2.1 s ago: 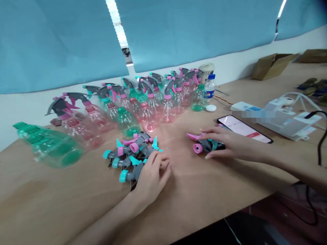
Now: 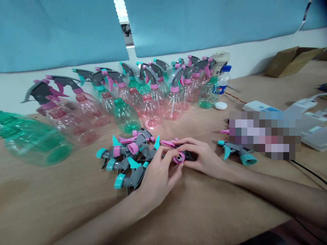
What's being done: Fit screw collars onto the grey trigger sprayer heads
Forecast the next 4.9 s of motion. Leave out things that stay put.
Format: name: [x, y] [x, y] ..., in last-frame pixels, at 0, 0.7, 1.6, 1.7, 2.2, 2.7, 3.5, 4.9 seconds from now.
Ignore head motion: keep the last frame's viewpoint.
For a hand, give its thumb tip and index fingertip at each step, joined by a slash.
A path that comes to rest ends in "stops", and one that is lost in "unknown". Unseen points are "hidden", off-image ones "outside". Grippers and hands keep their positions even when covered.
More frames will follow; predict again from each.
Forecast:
small white gasket insert: [179, 158] [178, 163] [173, 163] [173, 161] [174, 156] [175, 157] [178, 159] [179, 158]
left hand: [179, 165]/[181, 159] [177, 165]/[176, 171] [174, 163]/[168, 176] [177, 162]/[170, 174] [175, 161]/[175, 158] [175, 160]/[181, 160] [176, 158]/[176, 158] [176, 158]/[174, 160]

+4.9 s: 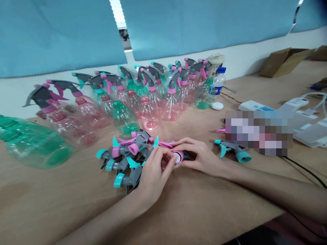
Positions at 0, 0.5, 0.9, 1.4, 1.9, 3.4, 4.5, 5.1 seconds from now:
grey sprayer head with pink collar: [182, 155] [182, 156] [182, 156] [182, 152] [182, 154] [126, 162] [148, 158] [148, 158]
grey sprayer head with teal collar: [232, 148] [232, 148] [232, 148] [232, 148] [232, 148] [232, 148] [232, 148] [224, 146]
small white gasket insert: [177, 158] [178, 158] [179, 156] [180, 153] hidden [114, 173] hidden hidden
left hand: [174, 157]/[173, 160] [176, 158]/[174, 161] [177, 162]/[182, 158] [179, 166]/[182, 160] [181, 167]/[183, 160] unknown
right hand: [177, 165]/[170, 153] [176, 167]/[171, 154] [177, 166]/[173, 154] [178, 162]/[174, 152] [178, 164]/[172, 153] [110, 186]/[111, 167] [211, 169]/[203, 144] [220, 164]/[213, 146]

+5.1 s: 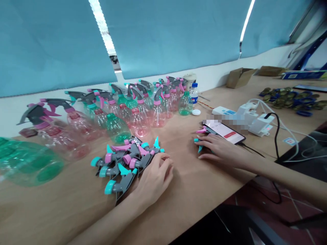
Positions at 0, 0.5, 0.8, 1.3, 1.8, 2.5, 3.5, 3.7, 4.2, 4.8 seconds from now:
grey sprayer head with teal collar: [203, 144] [201, 147] [184, 156] [170, 153] [167, 149] stops
grey sprayer head with pink collar: [203, 131] [203, 131] [187, 137] [172, 135] [169, 132] stops
small white gasket insert: hidden hidden hidden hidden [173, 146] [167, 153] stops
left hand: [169, 168]/[173, 166] [169, 167]/[173, 166] [169, 167]/[173, 164] [166, 162]/[169, 156] [159, 153]/[161, 152] [159, 155]/[156, 140] [164, 159]/[167, 153] [164, 160]/[168, 153] stops
right hand: [201, 158]/[195, 145] [198, 154]/[192, 145] [182, 163]/[175, 154] [168, 158]/[163, 152] [169, 162]/[156, 149] [166, 162]/[161, 150] [165, 157]/[162, 149] [165, 156]/[163, 149] [164, 158]/[163, 150] [163, 159]/[164, 151]

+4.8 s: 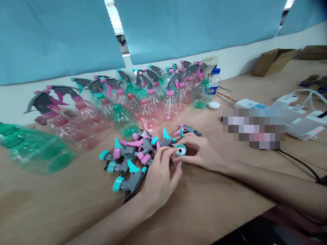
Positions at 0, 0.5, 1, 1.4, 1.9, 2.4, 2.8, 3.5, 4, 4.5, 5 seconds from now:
grey sprayer head with teal collar: [180, 148] [180, 149] [180, 150] [181, 151] [179, 156] stops
small white gasket insert: [180, 150] [180, 151] [181, 151] [181, 153] [178, 157] stops
left hand: [178, 163]/[180, 153] [177, 163]/[182, 151] [177, 163]/[182, 151] [176, 165]/[183, 153] [173, 167]/[178, 158] [172, 167]/[177, 158] [172, 168]/[176, 158] stops
right hand: [176, 159]/[176, 149] [176, 160]/[175, 150] [176, 160]/[175, 151] [177, 160]/[175, 151] [175, 169]/[173, 155] [175, 169]/[172, 155] [175, 168]/[172, 156] [175, 169]/[173, 157] [175, 170]/[172, 157] [175, 169]/[173, 158] [176, 172]/[173, 158]

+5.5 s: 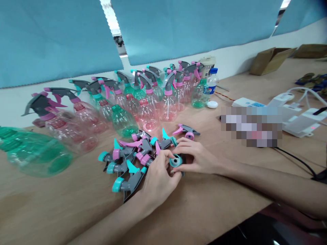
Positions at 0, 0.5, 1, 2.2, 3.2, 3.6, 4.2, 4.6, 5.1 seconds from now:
small white gasket insert: [176, 161] [176, 162] [177, 157] [172, 154] [178, 155] stops
left hand: [172, 170]/[173, 162] [170, 168]/[172, 172] [171, 165]/[174, 167] [170, 156]/[173, 157] [176, 162]/[180, 160] [180, 164]/[182, 161] [180, 164]/[182, 163] [176, 164]/[179, 161] [175, 163]/[176, 160]
right hand: [174, 172]/[172, 161] [176, 167]/[172, 158] [175, 165]/[171, 155] [175, 164]/[172, 152] [176, 163]/[171, 151] [178, 161]/[172, 152] [177, 164]/[171, 155] [177, 165]/[172, 153] [177, 163]/[172, 150]

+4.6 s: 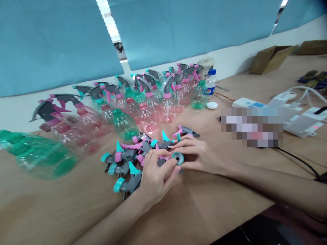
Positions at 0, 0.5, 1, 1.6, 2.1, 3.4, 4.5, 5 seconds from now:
grey sprayer head with teal collar: [178, 157] [179, 155] [167, 141] [140, 160] stops
grey sprayer head with pink collar: [186, 131] [186, 131] [186, 131] [187, 133] [188, 134] [180, 153] [180, 154] [177, 155]
small white gasket insert: [178, 159] [178, 157] [165, 141] hidden hidden hidden hidden hidden
left hand: [175, 166]/[178, 163] [174, 165]/[175, 162] [193, 190]/[189, 193] [187, 178]/[186, 180] [184, 175]/[185, 177] [180, 167]/[181, 156] stops
right hand: [177, 167]/[171, 155] [177, 165]/[172, 152] [163, 152]/[160, 139] [139, 155]/[137, 142] [196, 139]/[179, 138] [180, 165]/[176, 154] stops

